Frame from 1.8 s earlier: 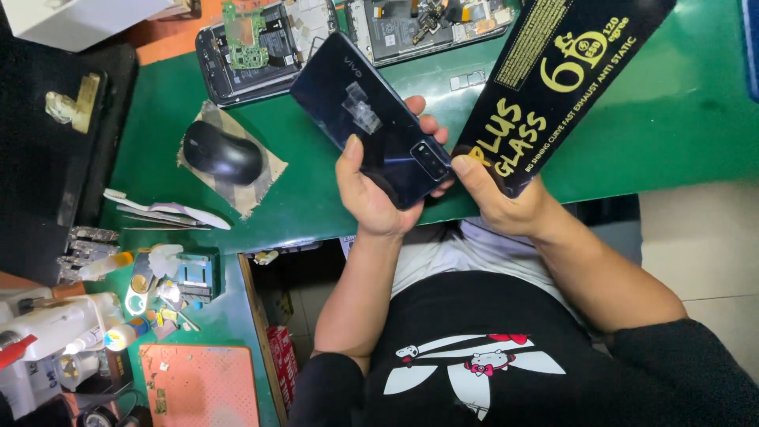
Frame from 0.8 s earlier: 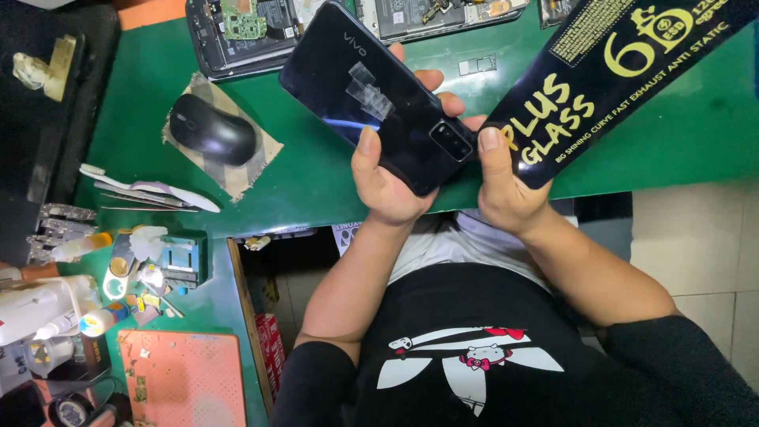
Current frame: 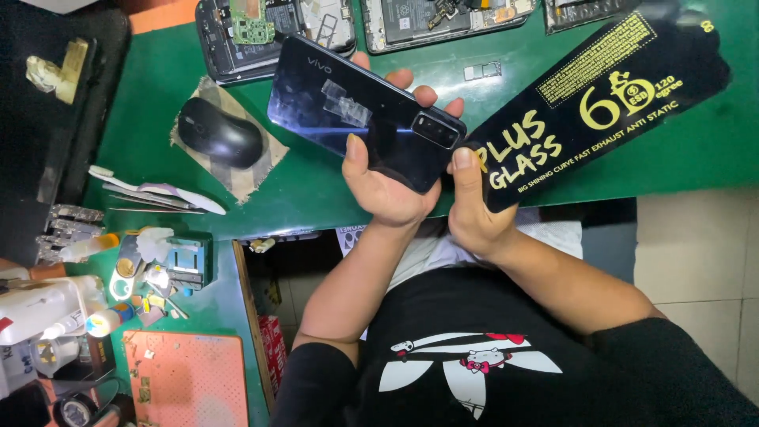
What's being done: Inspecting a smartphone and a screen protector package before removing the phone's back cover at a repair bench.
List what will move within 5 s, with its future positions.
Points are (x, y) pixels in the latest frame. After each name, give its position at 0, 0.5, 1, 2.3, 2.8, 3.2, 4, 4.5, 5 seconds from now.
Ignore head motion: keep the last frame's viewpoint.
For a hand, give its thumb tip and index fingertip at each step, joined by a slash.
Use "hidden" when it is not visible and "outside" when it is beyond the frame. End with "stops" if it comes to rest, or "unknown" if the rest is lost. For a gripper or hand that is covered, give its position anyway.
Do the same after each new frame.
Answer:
dark blue Vivo smartphone: (365, 114) (368, 108) (371, 101) (344, 132) (337, 134) (335, 138) (388, 96) (380, 105) (448, 91)
black and yellow screen protector package: (589, 109) (576, 65) (545, 34) (528, 93) (514, 117) (511, 128) (604, 75) (614, 108) (670, 81)
left hand: (354, 140)/(361, 64) (370, 134)/(380, 58) (359, 131)/(391, 51) (341, 145)/(344, 82) (327, 146)/(334, 87) (323, 153)/(328, 92) (348, 97)/(329, 17) (343, 120)/(320, 50) (377, 158)/(385, 71)
right hand: (465, 153)/(447, 176) (477, 140)/(471, 177) (486, 125)/(468, 136) (439, 161)/(431, 193) (422, 178)/(439, 136) (417, 180)/(404, 164) (491, 141)/(481, 157) (484, 149)/(469, 170) (570, 112)/(565, 107)

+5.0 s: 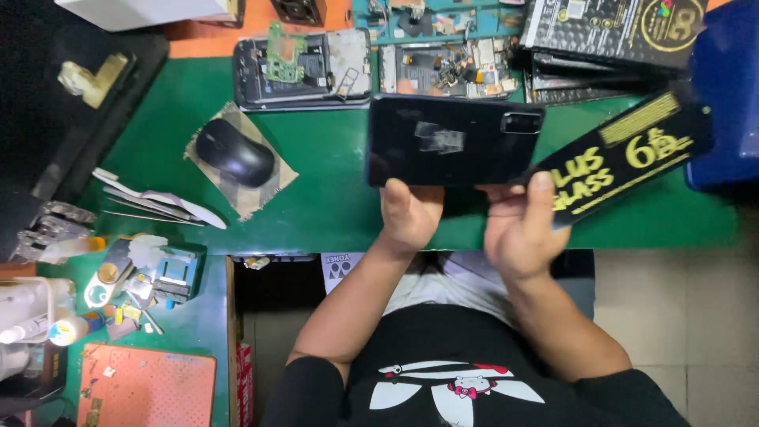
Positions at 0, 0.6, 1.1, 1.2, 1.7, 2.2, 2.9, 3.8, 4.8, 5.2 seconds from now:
dark blue Vivo smartphone: (454, 141) (473, 209) (474, 204) (474, 205) (453, 194) (454, 196) (453, 193) (437, 167) stops
black and yellow screen protector package: (623, 154) (636, 91) (624, 119) (607, 102) (597, 99) (594, 120) (580, 101) (557, 121) (550, 111) (546, 116)
left hand: (390, 188)/(402, 119) (494, 197)/(471, 180) (492, 188)/(468, 176) (493, 190)/(470, 177) (472, 178)/(450, 168) (474, 177)/(452, 167) (473, 168)/(448, 162) (451, 158)/(432, 151) (455, 158)/(435, 137) (447, 153)/(428, 146)
right hand: (549, 169)/(546, 165) (535, 147)/(541, 134) (528, 159)/(525, 158) (532, 150)/(527, 151) (507, 149)/(502, 155) (508, 164)/(506, 144) (501, 157)/(499, 173) (480, 156)/(481, 173) (483, 162)/(475, 167) (474, 166)/(486, 192)

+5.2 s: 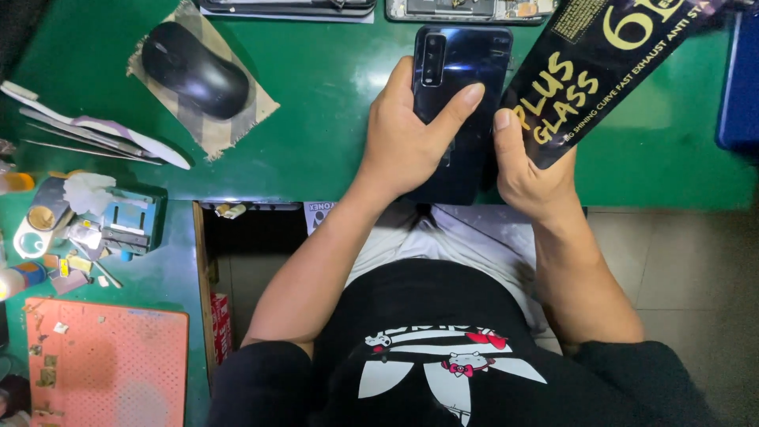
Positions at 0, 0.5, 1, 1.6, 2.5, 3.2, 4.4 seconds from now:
dark blue Vivo smartphone: (454, 115) (448, 99) (429, 84) (420, 98) (401, 117) (476, 148) (460, 133)
black and yellow screen protector package: (607, 47) (591, 96) (597, 129) (605, 136) (556, 157) outside (605, 29)
left hand: (475, 90)/(447, 81) (460, 79)/(440, 74) (430, 53)/(418, 43) (395, 121)/(466, 56) (365, 154)/(369, 42) (496, 127)/(480, 102) (482, 100)/(454, 95)
right hand: (503, 110)/(512, 144) (484, 149)/(480, 115) (489, 180)/(463, 200) (490, 180)/(462, 214) (479, 204)/(461, 210) (565, 89)/(536, 103) (507, 107)/(501, 86)

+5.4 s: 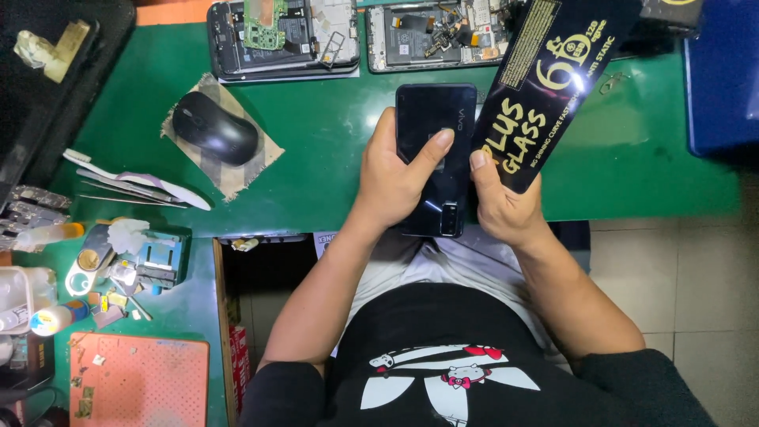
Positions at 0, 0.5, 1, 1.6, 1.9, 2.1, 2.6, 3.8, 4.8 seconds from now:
dark blue Vivo smartphone: (433, 160) (448, 170) (444, 161) (437, 165) (431, 160) (431, 156) (434, 150) (453, 139) (445, 142)
black and yellow screen protector package: (550, 83) (561, 88) (517, 71) (516, 71) (577, 95) (581, 136) (578, 138) (601, 119) (606, 117)
left hand: (447, 130)/(426, 129) (454, 142)/(407, 81) (458, 160)/(440, 75) (433, 152)/(436, 80) (436, 147)/(417, 79) (436, 144)/(408, 79) (432, 146)/(403, 74) (458, 164)/(400, 102) (458, 153)/(385, 78)
right hand: (479, 146)/(472, 162) (485, 165)/(486, 147) (468, 165)/(455, 142) (456, 162)/(456, 183) (489, 170)/(481, 172) (471, 194)/(475, 174) (480, 180)/(498, 165) (504, 169)/(523, 143) (502, 173)/(553, 145)

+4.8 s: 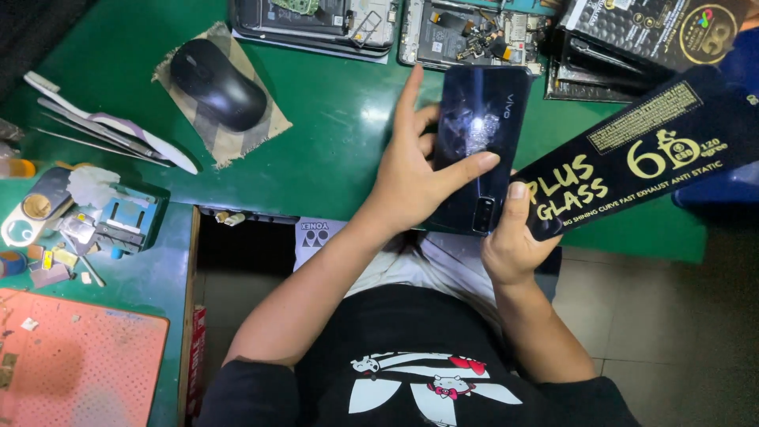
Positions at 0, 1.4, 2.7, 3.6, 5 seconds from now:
dark blue Vivo smartphone: (477, 149) (446, 110) (463, 134) (435, 113) (458, 125)
black and yellow screen protector package: (629, 154) (572, 76) (593, 144) (627, 127) (605, 189)
left hand: (491, 163)/(425, 71) (475, 119)/(423, 48) (462, 113)/(455, 93) (429, 101)/(496, 90) (438, 180)/(450, 62)
right hand: (516, 190)/(570, 172) (493, 144)/(486, 152) (485, 189)/(480, 197) (503, 182)/(489, 182) (505, 217)/(485, 236)

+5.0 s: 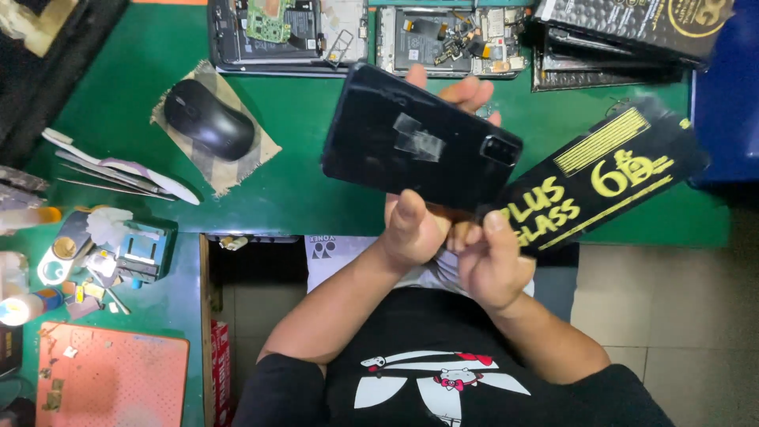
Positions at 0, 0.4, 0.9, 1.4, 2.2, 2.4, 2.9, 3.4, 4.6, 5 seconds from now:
dark blue Vivo smartphone: (421, 139) (500, 190) (493, 196) (504, 197) (505, 192) (504, 191) (482, 187) (489, 173) stops
black and yellow screen protector package: (599, 180) (711, 82) (659, 130) (603, 144) (630, 128) (632, 129) (581, 130) outside outside outside
left hand: (397, 199)/(414, 74) (439, 205)/(480, 163) (482, 197)/(477, 171) (513, 240)/(471, 132) (495, 246)/(477, 134) (473, 247)/(469, 140) (469, 235)/(462, 132) (473, 221)/(463, 116) (468, 217)/(452, 117) (469, 218)/(455, 115)
right hand: (499, 216)/(480, 238) (584, 167)/(579, 188) (540, 177)/(528, 222) (521, 213)/(523, 215) (534, 201)/(577, 160) (537, 197)/(574, 161) (515, 203)/(528, 199) outside outside outside

